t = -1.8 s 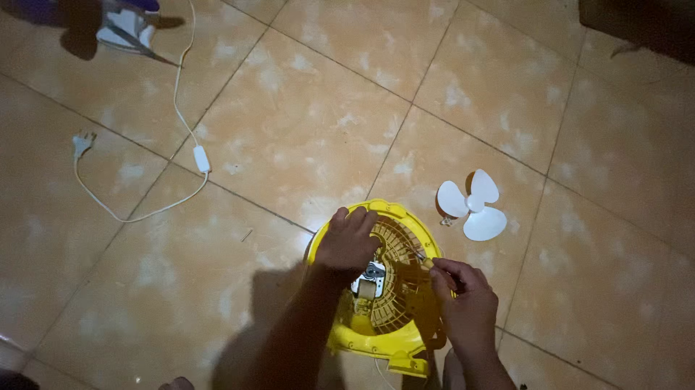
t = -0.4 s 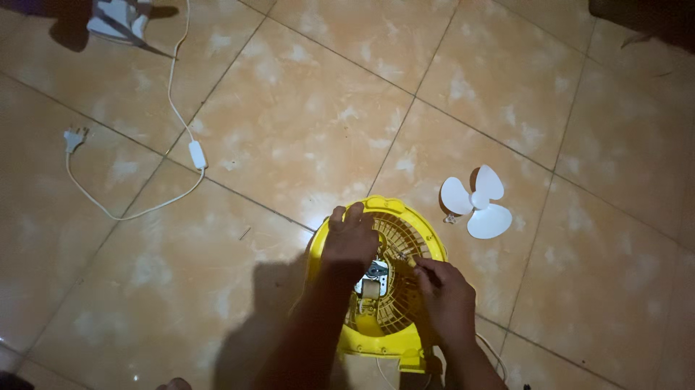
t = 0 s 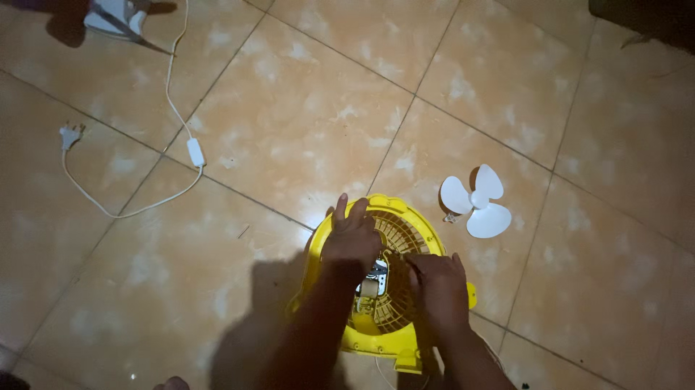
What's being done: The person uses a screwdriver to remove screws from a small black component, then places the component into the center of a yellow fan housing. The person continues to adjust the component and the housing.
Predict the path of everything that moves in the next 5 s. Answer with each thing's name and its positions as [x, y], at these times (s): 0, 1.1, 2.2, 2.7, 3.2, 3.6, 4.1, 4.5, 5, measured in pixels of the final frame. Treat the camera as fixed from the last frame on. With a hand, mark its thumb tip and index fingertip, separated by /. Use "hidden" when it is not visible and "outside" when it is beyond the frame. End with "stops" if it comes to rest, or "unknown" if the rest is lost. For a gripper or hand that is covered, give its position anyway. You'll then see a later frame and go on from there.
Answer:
screwdriver with red and yellow handle: [408, 261] [405, 256] [401, 243] [402, 246] [404, 247] [406, 250] [410, 247] stops
left hand: [370, 246]/[369, 245] [371, 248]/[371, 244] [367, 253]/[374, 250] [369, 247]/[369, 245] [347, 222]/[334, 200] [350, 229]/[346, 217] [354, 228]/[352, 217] [357, 228]/[354, 215] [359, 232]/[357, 219]
right hand: [411, 271]/[406, 257] [404, 268]/[394, 252] [406, 259]/[398, 247] [404, 260]/[395, 248] [408, 256]/[406, 245] [405, 255]/[407, 245] [404, 250]/[410, 244] [409, 255]/[413, 245] [410, 252]/[417, 242]

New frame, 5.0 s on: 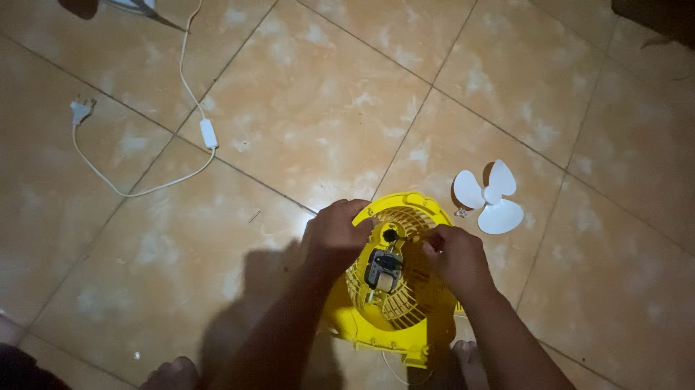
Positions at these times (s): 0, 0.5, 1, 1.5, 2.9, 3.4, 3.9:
screwdriver with red and yellow handle: [424, 239] [419, 238] [420, 239] [415, 236] [414, 230] [409, 233] [413, 238]
left hand: [373, 221]/[371, 207] [375, 221]/[369, 207] [374, 219]/[372, 206] [370, 219]/[367, 206] [359, 239]/[371, 206] [359, 236]/[373, 204] [352, 235]/[365, 204]
right hand: [421, 244]/[428, 234] [426, 242]/[434, 233] [425, 243]/[434, 231] [423, 246]/[427, 231] [416, 227]/[430, 235] [412, 242]/[415, 238] [421, 247]/[423, 238]

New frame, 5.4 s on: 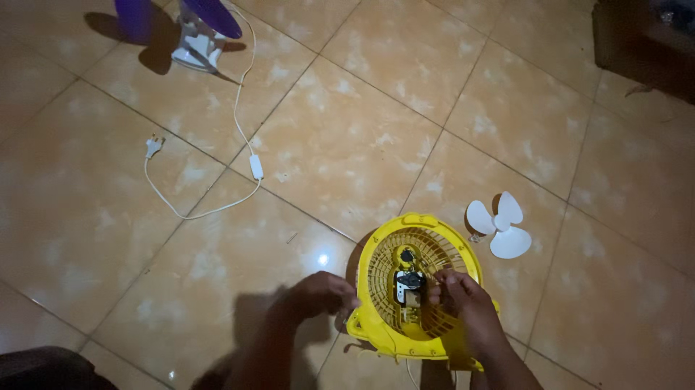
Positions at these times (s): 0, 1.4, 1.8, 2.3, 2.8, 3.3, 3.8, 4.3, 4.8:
screwdriver with red and yellow handle: [437, 280] [474, 235] [552, 252] [630, 309] [632, 341] [615, 333] [617, 322] [658, 310] [650, 296]
left hand: [352, 303]/[348, 308] [304, 262]/[312, 257] [414, 205]/[415, 195] [546, 277]/[532, 264] [578, 301]/[584, 309] [590, 304]/[580, 295] [656, 332]/[620, 293] outside/[648, 218] [430, 201]/[441, 192]
right hand: [451, 275]/[438, 277] [499, 248]/[467, 250] [582, 275]/[541, 267] [674, 362]/[641, 309] [667, 380]/[649, 327] [648, 369]/[629, 319] [665, 359]/[609, 306] outside/[646, 312] [686, 328]/[656, 309]

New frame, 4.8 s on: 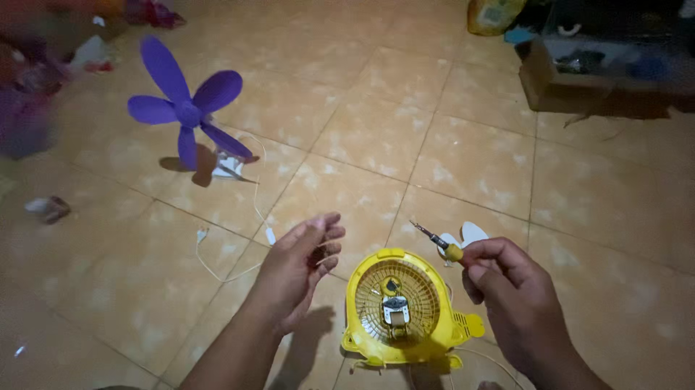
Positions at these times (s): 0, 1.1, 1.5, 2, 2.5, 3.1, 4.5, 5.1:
yellow fan housing: [399, 308] [416, 316] stops
screwdriver with red and yellow handle: [455, 253] [427, 293] [424, 295] [423, 296] [424, 295] [418, 292] [421, 290] [415, 289]
left hand: [314, 220]/[334, 218] [373, 314]/[376, 311] [374, 294]/[372, 269] [375, 290]/[380, 263] [377, 288]/[381, 262] [378, 291]/[381, 263] stops
right hand: [474, 268]/[465, 262] [431, 294]/[434, 291] [425, 297]/[429, 294] [425, 298]/[428, 294] [424, 297]/[428, 294] [418, 297]/[421, 290] [420, 287]/[433, 292] [415, 289]/[430, 293]

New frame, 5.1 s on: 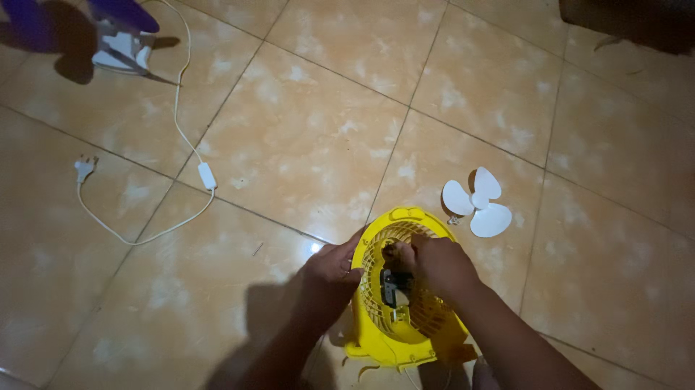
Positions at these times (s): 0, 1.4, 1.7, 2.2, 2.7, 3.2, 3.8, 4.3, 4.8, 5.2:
left hand: [359, 268]/[367, 228] [369, 274]/[372, 228] [363, 272]/[370, 224] [369, 274]/[370, 227] [369, 279]/[372, 229] [374, 277]/[375, 239] [368, 274]/[369, 230] [367, 281]/[370, 231] [361, 285]/[351, 232] [362, 279]/[358, 232]
right hand: [400, 250]/[416, 254] [404, 253]/[413, 244] [409, 258]/[416, 242] [406, 253]/[415, 250] [415, 255]/[420, 249] [406, 248]/[417, 239] [405, 248]/[411, 242] [409, 260]/[408, 255] [408, 263]/[409, 249] [395, 263]/[401, 253]

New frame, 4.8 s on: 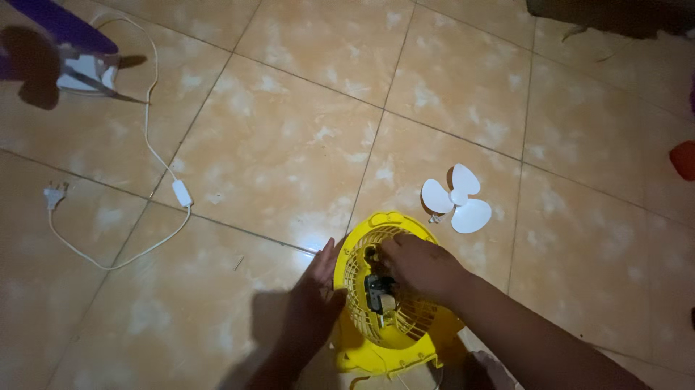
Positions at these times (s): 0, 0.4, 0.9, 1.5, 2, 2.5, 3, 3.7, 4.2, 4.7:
yellow fan housing: [390, 294] [385, 294] [382, 294] [380, 294] [382, 294] [382, 293] [377, 288] [364, 286] [358, 276] [375, 294]
screwdriver with red and yellow handle: [381, 252] [374, 258] [372, 259] [381, 290] [370, 286] [365, 277] [423, 245] [452, 268] [459, 243] [467, 259]
left hand: [342, 293]/[327, 241] [341, 288]/[334, 241] [328, 294]/[316, 246] [324, 310]/[313, 274] [324, 318]/[319, 276] [319, 319]/[317, 287] [264, 300]/[263, 275] [314, 338]/[314, 318] [303, 316]/[302, 300] [253, 295]/[260, 266]
right hand: [388, 267]/[389, 252] [376, 267]/[381, 257] [375, 266]/[379, 261] [388, 295]/[386, 279] [375, 300]/[383, 287] [375, 293]/[374, 281] [413, 261]/[417, 259] [428, 274]/[441, 292] [441, 244]/[452, 262] [452, 261]/[450, 276]

